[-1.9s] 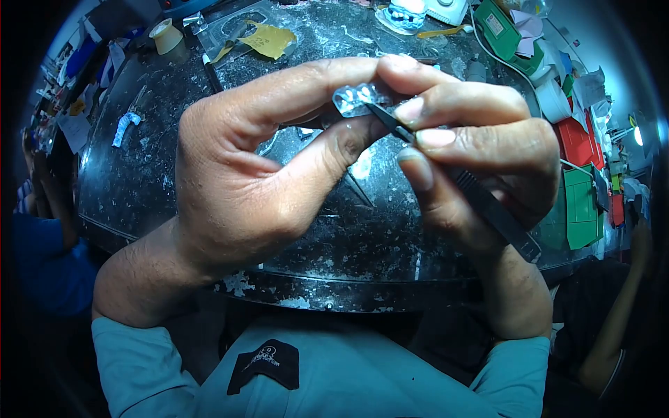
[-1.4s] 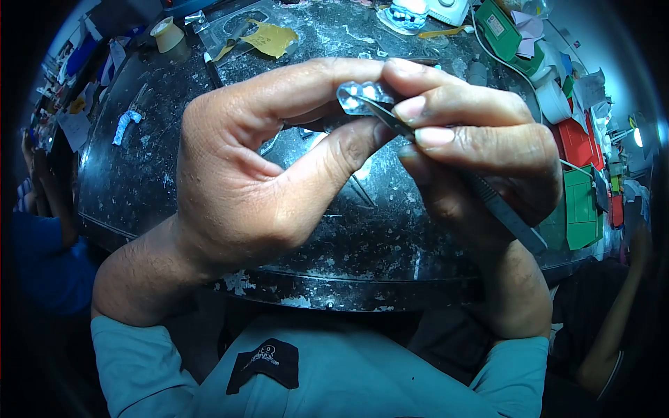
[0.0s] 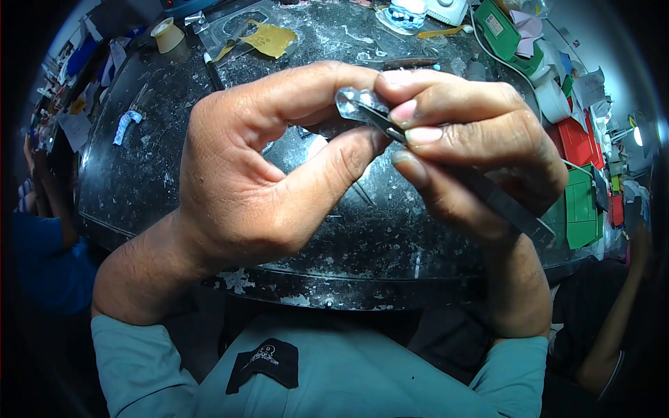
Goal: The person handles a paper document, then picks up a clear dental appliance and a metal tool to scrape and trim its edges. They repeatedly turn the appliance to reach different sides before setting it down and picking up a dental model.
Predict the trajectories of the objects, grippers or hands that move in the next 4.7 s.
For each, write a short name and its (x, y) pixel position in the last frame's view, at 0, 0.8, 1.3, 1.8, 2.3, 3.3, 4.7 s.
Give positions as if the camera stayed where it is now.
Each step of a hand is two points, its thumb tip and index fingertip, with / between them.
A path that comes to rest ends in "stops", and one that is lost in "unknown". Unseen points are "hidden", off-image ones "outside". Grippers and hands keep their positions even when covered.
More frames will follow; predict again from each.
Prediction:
clear dental appliance: (360, 103) (360, 99) (362, 101) (365, 102) (357, 93) (378, 81) (363, 63)
metal scalpel: (460, 172) (460, 167) (460, 171) (453, 176) (458, 177) (487, 135) (488, 155)
left hand: (357, 145)/(386, 84) (359, 141)/(381, 72) (364, 138)/(383, 70) (364, 137)/(386, 70) (372, 125)/(389, 67) (344, 83)/(395, 50) (336, 47)/(362, 39)
right hand: (400, 160)/(427, 134) (400, 169)/(430, 130) (402, 174)/(432, 132) (399, 181)/(428, 139) (397, 188)/(430, 149) (409, 113)/(410, 81) (411, 109)/(426, 71)

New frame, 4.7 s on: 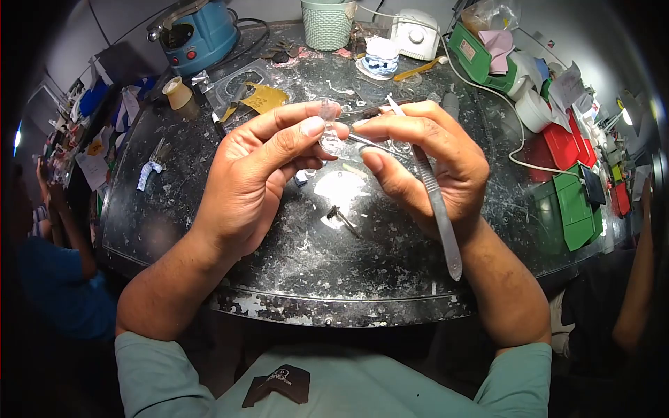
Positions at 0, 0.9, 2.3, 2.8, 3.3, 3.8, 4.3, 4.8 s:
clear dental appliance: (330, 127) (335, 125) (340, 128) (348, 124) (349, 131) (347, 125) (351, 129) (363, 150)
metal scalpel: (431, 184) (441, 174) (443, 180) (453, 169) (427, 182) (434, 179) (436, 181) (441, 183)
left hand: (307, 121)/(330, 105) (304, 121)/(309, 99) (307, 120)/(312, 76) (304, 116)/(322, 102) (309, 119)/(328, 116) (299, 115)/(327, 120) (300, 118)/(326, 118) (309, 127)/(335, 111)
right hand: (366, 159)/(371, 129) (376, 133)/(381, 115) (376, 139)/(384, 125) (382, 131)/(397, 96) (368, 143)/(369, 114) (375, 136)/(373, 112) (371, 145)/(379, 130) (378, 151)/(376, 147)

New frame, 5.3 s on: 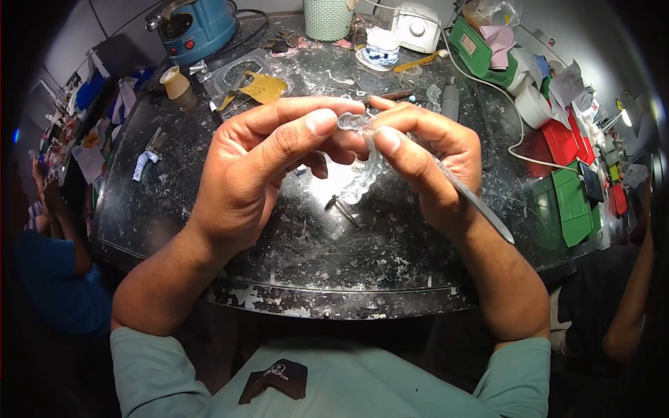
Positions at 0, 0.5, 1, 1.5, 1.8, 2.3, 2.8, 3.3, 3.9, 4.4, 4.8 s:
clear dental appliance: (366, 152) (331, 157) (301, 132) (304, 137) (307, 132) (311, 130) (309, 126) (309, 126) (310, 129) stops
metal scalpel: (450, 176) (449, 170) (449, 164) (438, 168) (439, 149) (417, 156) (416, 160) stops
left hand: (319, 115)/(346, 101) (316, 116)/(337, 96) (297, 104)/(335, 101) (298, 106)/(335, 109) (307, 108)/(337, 107) (289, 115)/(328, 115) (284, 113)/(327, 113) (281, 112)/(323, 109) (276, 114)/(323, 112) (297, 120)/(328, 110) (295, 119)/(323, 104)
right hand: (378, 142)/(365, 141) (422, 122)/(372, 119) (395, 138)/(397, 110) (377, 156)/(394, 128) (380, 142)/(388, 123) (373, 155)/(373, 135) (378, 158)/(368, 137) (372, 159)/(369, 138) (371, 155)/(372, 141) (372, 161)/(372, 146) (366, 161)/(368, 144)

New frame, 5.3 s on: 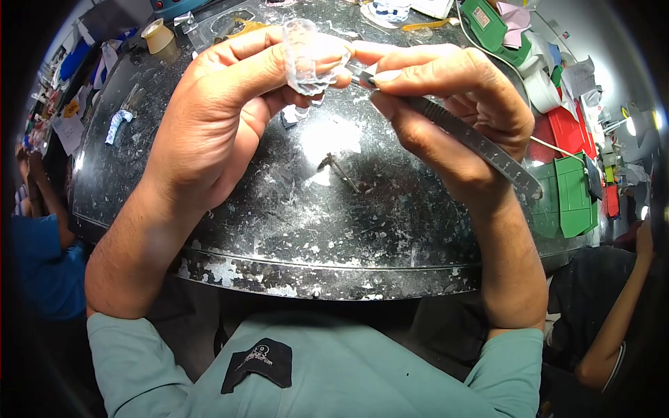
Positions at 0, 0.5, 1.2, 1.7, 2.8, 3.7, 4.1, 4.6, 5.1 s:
clear dental appliance: (309, 65) (310, 67) (304, 76) (300, 80) (305, 78) (306, 72) (307, 77) (299, 80) (296, 80)
metal scalpel: (447, 120) (443, 132) (449, 133) (450, 132) (451, 141) (447, 131) (447, 138) (451, 136) (454, 122)
left hand: (296, 51)/(333, 47) (290, 50)/(333, 50) (313, 53)/(337, 46) (308, 45)/(336, 38) (307, 42)/(325, 33) (310, 40)/(332, 33) (312, 47)/(330, 37) (310, 52)/(331, 40) (302, 40)/(334, 29)
right hand: (390, 103)/(397, 82) (387, 103)/(392, 89) (385, 111)/(387, 96) (383, 110)/(395, 91) (391, 109)/(399, 97) (391, 101)/(402, 83) (392, 106)/(392, 99) (385, 116)/(390, 101) (392, 110)/(404, 84)

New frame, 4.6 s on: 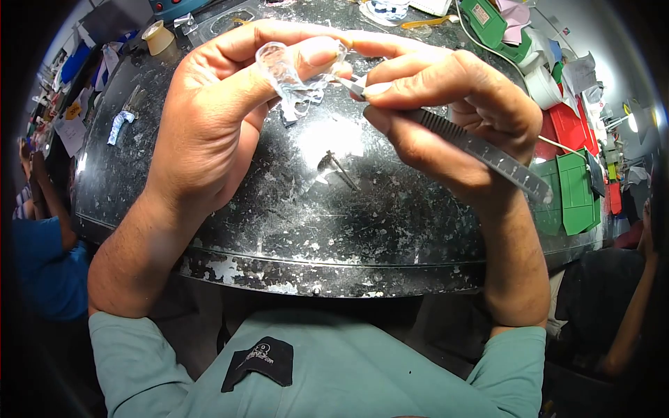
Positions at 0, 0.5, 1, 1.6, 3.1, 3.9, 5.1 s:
clear dental appliance: (295, 77) (292, 77) (304, 65) (295, 72) (308, 84) (335, 267) (329, 109)
metal scalpel: (447, 130) (449, 114) (445, 128) (446, 117) (471, 104) (540, 114) (371, 131)
left hand: (304, 49)/(326, 37) (296, 37)/(329, 27) (299, 40)/(325, 35) (307, 38)/(328, 35) (332, 45)/(364, 42) (396, 218)/(410, 191) outside
right hand: (381, 111)/(385, 96) (387, 105)/(398, 78) (386, 99)/(387, 85) (388, 108)/(389, 85) (408, 77)/(417, 46) (498, 33)/(460, 22) (353, 124)/(359, 103)

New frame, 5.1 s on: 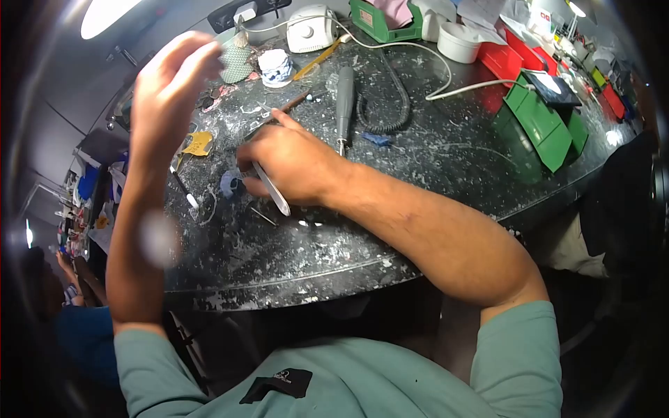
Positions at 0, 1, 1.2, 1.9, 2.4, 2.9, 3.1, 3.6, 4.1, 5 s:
left hand: (212, 49)/(217, 51) (275, 61)/(280, 43) (271, 45)/(275, 37) (268, 8)/(263, 34) (254, 15)/(261, 31) (256, 12)/(259, 31) (255, 12)/(259, 31) (254, 12)/(258, 31) (253, 9)/(258, 31) (250, 12)/(256, 18)

